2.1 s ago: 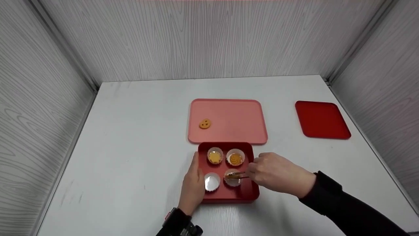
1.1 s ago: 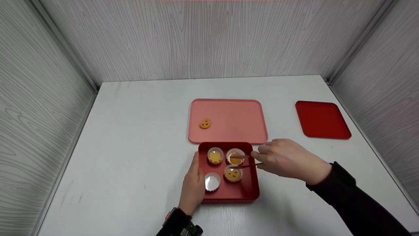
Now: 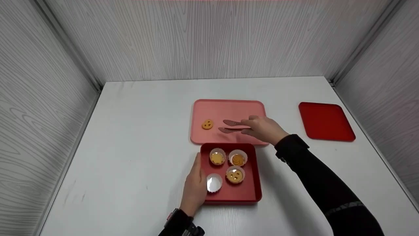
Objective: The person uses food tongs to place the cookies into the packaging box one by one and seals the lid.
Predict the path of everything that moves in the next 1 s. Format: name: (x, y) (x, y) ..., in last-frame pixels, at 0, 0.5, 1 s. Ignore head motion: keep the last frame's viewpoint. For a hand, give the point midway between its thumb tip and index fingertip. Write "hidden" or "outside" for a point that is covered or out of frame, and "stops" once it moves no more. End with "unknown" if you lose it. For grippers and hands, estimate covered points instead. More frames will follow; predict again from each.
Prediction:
metal food tongs: (240, 127) (227, 124) (218, 124)
right hand: (239, 128) (226, 126) (218, 125)

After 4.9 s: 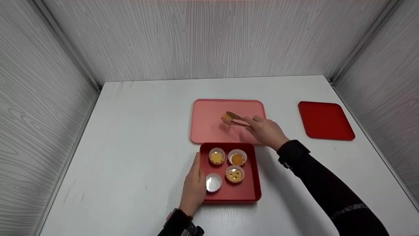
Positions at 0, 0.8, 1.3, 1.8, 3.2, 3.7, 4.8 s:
metal food tongs: (243, 122) (241, 146) (238, 171) (233, 176) (277, 139) (288, 144) (282, 149)
round chocolate chip cookie: (227, 119) (221, 144) (217, 172) (215, 178) (213, 182) stops
right hand: (242, 122) (245, 148) (239, 170) (235, 173) (281, 142) (291, 144) (278, 145)

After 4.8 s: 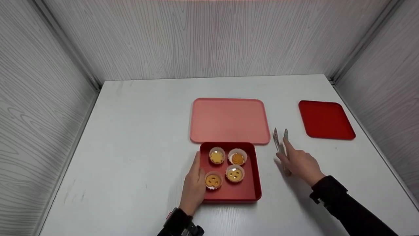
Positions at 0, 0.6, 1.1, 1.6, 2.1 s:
right hand: (278, 144) (316, 134) (321, 139) (324, 144) (330, 130)

